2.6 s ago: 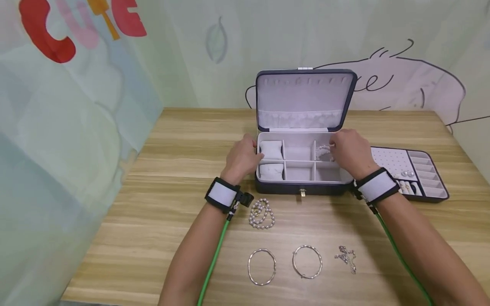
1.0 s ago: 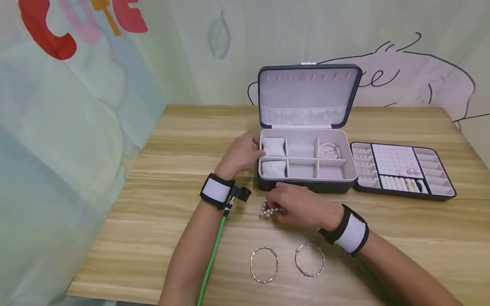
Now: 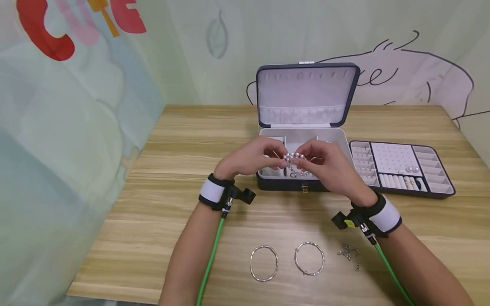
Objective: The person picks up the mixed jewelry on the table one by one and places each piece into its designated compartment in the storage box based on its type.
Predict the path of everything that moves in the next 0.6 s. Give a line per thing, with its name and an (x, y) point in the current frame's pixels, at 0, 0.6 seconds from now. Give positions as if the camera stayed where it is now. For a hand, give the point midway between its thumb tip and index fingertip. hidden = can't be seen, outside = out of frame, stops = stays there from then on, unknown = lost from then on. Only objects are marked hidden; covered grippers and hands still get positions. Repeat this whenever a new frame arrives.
pearl bead bracelet with clasp: (295, 163) (303, 148)
left hand: (278, 165) (271, 155)
right hand: (285, 160) (290, 144)

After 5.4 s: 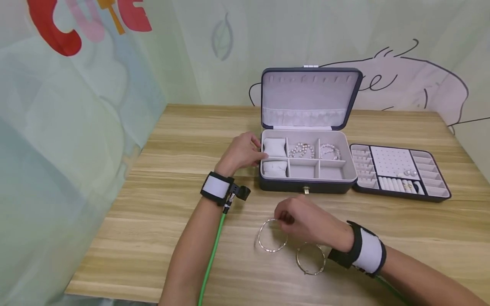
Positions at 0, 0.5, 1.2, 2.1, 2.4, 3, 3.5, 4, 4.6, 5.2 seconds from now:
thin silver bangle: (273, 235) (295, 181) (305, 169) (303, 171) stops
thin silver bangle: (311, 258) (311, 258) (311, 258) (311, 258) (311, 258) (311, 256) (311, 231) (330, 170) (331, 169) (329, 174)
right hand: (270, 222) (294, 174) (302, 162) (298, 170) (297, 197) (303, 239) (304, 220) (325, 164) stops

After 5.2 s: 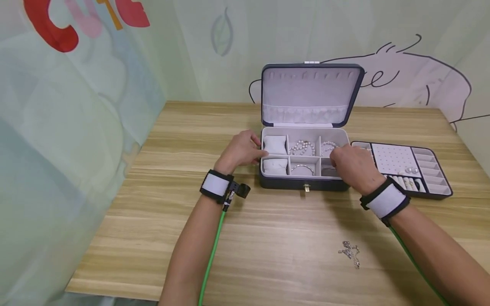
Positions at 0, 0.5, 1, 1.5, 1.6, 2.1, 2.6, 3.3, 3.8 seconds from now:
silver chain necklace: (350, 252) (350, 252) (350, 252) (348, 244) (343, 237) (336, 219) (340, 201) (333, 148) (325, 106)
right hand: (325, 163) (329, 192) (344, 243) (341, 234) (338, 228) (330, 209) (334, 193) (328, 136) (321, 86)

